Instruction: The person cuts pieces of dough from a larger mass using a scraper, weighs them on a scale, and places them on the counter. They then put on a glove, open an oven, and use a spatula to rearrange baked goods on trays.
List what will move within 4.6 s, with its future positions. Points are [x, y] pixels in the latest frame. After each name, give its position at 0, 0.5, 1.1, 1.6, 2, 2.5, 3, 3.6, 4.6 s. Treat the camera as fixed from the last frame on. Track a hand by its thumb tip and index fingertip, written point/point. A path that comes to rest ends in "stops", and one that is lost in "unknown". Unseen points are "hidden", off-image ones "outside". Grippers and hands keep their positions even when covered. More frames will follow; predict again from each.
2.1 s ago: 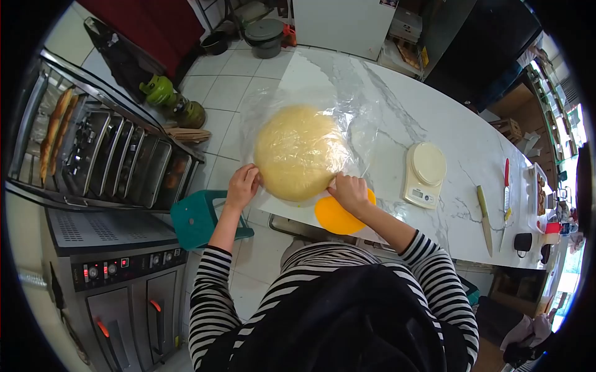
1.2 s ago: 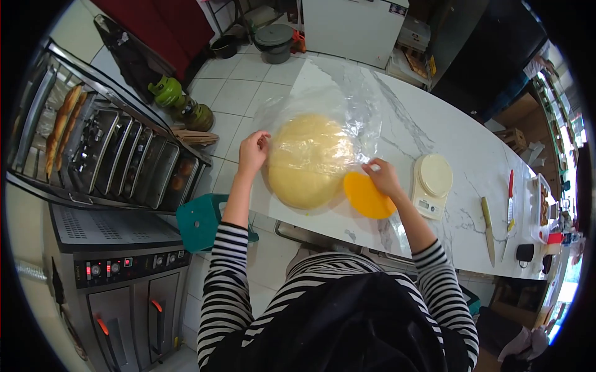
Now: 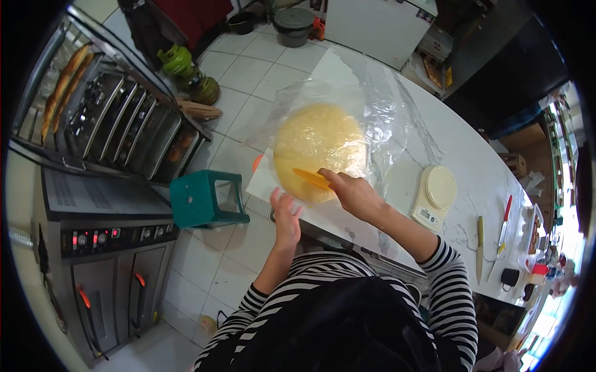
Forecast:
orange plastic dough scraper: [315, 179] [289, 179] [320, 198] [324, 203] [275, 188] [289, 193] [429, 249] [402, 221] [440, 241]
chunk of yellow dough: hidden hidden hidden hidden [300, 217] [292, 217] [369, 216] [372, 216] [356, 212]
left hand: [288, 194]/[277, 188] [295, 189]/[280, 178] [299, 196]/[285, 184] [299, 194]/[284, 185] [291, 196]/[282, 190] [295, 213]/[289, 207] [378, 227]/[378, 210] [388, 225]/[389, 209] [398, 222]/[405, 203]
right hand: [335, 189]/[323, 166] [299, 188]/[286, 169] [333, 205]/[321, 189] [325, 203]/[323, 186] [287, 194]/[269, 177] [304, 198]/[283, 185] [431, 256]/[436, 241] [408, 233]/[413, 229] [444, 246]/[449, 239]

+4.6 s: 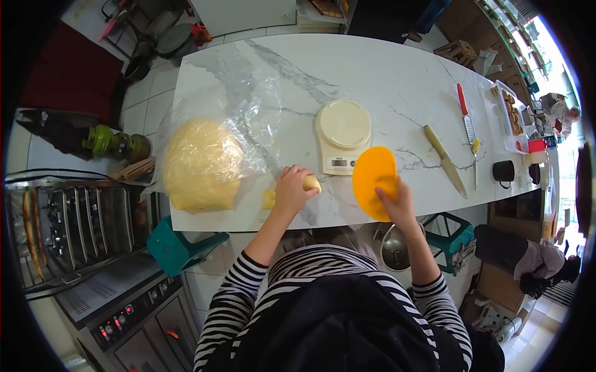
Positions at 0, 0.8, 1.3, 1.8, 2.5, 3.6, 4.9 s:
orange plastic dough scraper: [375, 183] [408, 178] [401, 193] [407, 204] [442, 221] [460, 224] [281, 132]
small yellow dough piece: [312, 183] [344, 119] stops
left hand: [313, 187]/[309, 165] [389, 174]/[384, 167] [377, 198]/[375, 192] [381, 205]/[379, 201] [393, 200]/[401, 185] [422, 232]/[411, 231] [294, 164]/[294, 153]
right hand: [375, 190]/[379, 178] [414, 178]/[411, 169] [406, 193]/[405, 184] [412, 204]/[412, 194] [445, 220]/[446, 214] [463, 223]/[463, 217] [406, 123]/[415, 115]

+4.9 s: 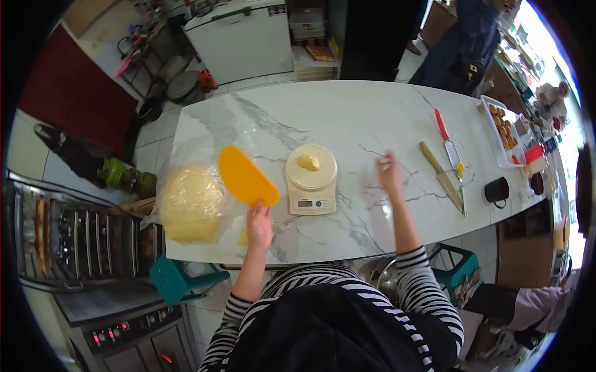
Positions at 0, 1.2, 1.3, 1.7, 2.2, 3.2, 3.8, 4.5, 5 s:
orange plastic dough scraper: [248, 177] [308, 219] [312, 223] [387, 205] [345, 222] [278, 242] [369, 229] [369, 231] [380, 235]
chunk of yellow dough: [244, 237] [244, 237] [244, 237] [262, 233] [267, 233] [258, 239] stops
left hand: [259, 204]/[261, 195] [288, 242]/[292, 236] [291, 246]/[293, 238] [272, 242]/[262, 217] [277, 241]/[261, 219] [267, 242]/[253, 224] [311, 192]/[305, 180] [314, 190]/[310, 187] [306, 195]/[302, 194]
right hand: [376, 159]/[385, 149] [328, 232]/[311, 223] [318, 238]/[311, 223] [386, 219]/[391, 203] [345, 227]/[349, 216] [290, 253]/[289, 242] [370, 229]/[375, 224] [371, 230]/[374, 226] [382, 236]/[387, 230]

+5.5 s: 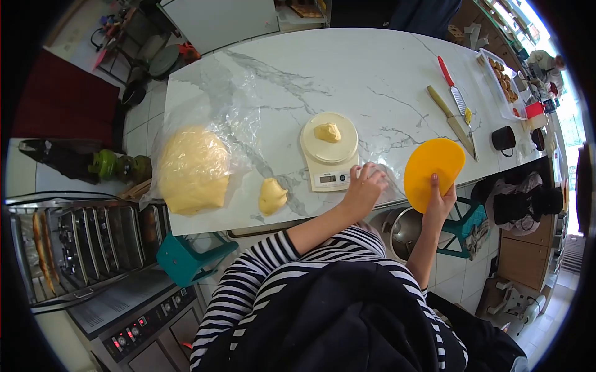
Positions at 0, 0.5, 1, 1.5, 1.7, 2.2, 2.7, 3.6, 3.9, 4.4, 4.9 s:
orange plastic dough scraper: [433, 174] [338, 179] [262, 169] [385, 158] [405, 162] [404, 160] [403, 159] [375, 157] [341, 141] [333, 136] [394, 153]
left hand: [373, 193]/[384, 186] [283, 198]/[279, 184] [278, 201]/[276, 192] [288, 176]/[284, 164] [324, 136]/[318, 119] [433, 220]/[470, 218] [433, 293]/[463, 302] [318, 135]/[315, 124] [317, 133]/[315, 128] [319, 137]/[317, 134] [278, 205]/[270, 183]
right hand: [437, 172]/[438, 168] [342, 182]/[343, 173] [276, 180]/[274, 172] [386, 160]/[391, 153] [406, 162]/[413, 156] [411, 164]/[415, 159] [404, 163]/[409, 158] [379, 156]/[385, 148] [344, 142]/[350, 135] [334, 141]/[341, 133] [395, 151]/[399, 146]

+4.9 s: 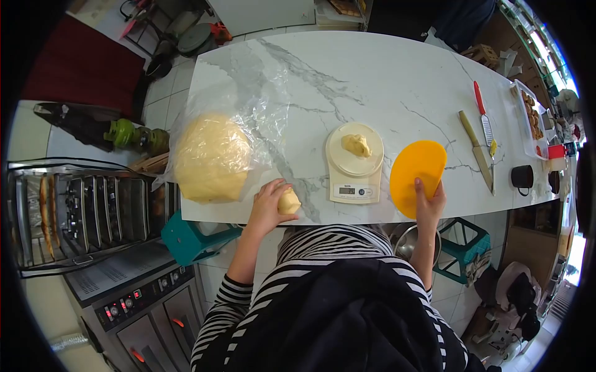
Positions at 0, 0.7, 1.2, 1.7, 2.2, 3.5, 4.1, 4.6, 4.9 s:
orange plastic dough scraper: [417, 178] [440, 191] [452, 198] [450, 197] [448, 178] [426, 186] [277, 196] [297, 212] [374, 193]
chunk of yellow dough: [288, 201] [292, 200] [295, 201] [295, 201] [295, 201] [295, 201] [277, 202] [268, 213] [274, 215]
small yellow dough piece: [356, 145] [356, 145] [356, 145] [349, 127] [360, 107] [341, 86] stops
left hand: [293, 208]/[290, 185] [294, 210]/[290, 186] [302, 169]/[300, 153] [356, 119]/[352, 109] [364, 95]/[366, 95] [311, 174]/[288, 143] [290, 205]/[282, 195] [287, 212]/[270, 197] [297, 193]/[293, 175]
right hand: [419, 177]/[424, 172] [442, 189]/[446, 185] [455, 196]/[457, 193] [454, 195]/[456, 192] [450, 175]/[453, 171] [429, 185]/[431, 179] [295, 205]/[287, 194] [316, 222]/[305, 210] [377, 196]/[382, 185]

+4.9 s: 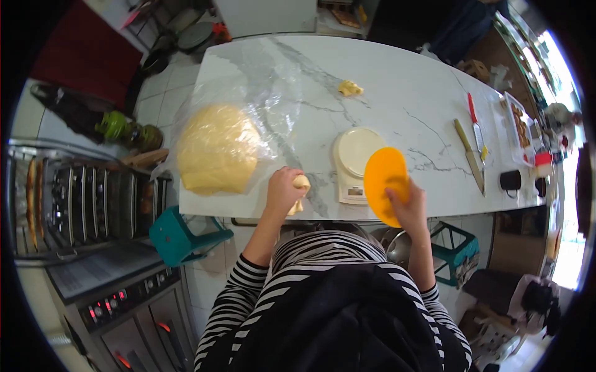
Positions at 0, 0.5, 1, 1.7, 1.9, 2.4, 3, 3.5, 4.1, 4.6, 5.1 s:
orange plastic dough scraper: [386, 185] [437, 205] [382, 191] [298, 176] [347, 204] [352, 179] [341, 201] [413, 186] [310, 177] [356, 201] [400, 183]
chunk of yellow dough: [295, 206] [295, 206] [309, 179] [299, 188] [302, 192] [306, 189] [310, 186] [298, 191] [306, 192] [311, 194] hidden
small yellow dough piece: [301, 183] [364, 149] stops
left hand: [307, 187]/[302, 169] [365, 167]/[362, 138] [306, 187]/[299, 168] [301, 194]/[294, 181] [304, 196]/[298, 173] [320, 182]/[317, 175] [314, 191]/[312, 175] [363, 154]/[366, 140] [307, 192]/[306, 183] [313, 190]/[311, 180] [319, 182]/[316, 176]
right hand: [390, 187]/[394, 178] [439, 204]/[443, 200] [384, 193]/[389, 183] [313, 191]/[309, 177] [356, 211]/[353, 196] [357, 182]/[361, 171] [347, 207]/[347, 196] [415, 187]/[421, 182] [319, 190]/[317, 174] [361, 207]/[360, 197] [402, 183]/[407, 176]

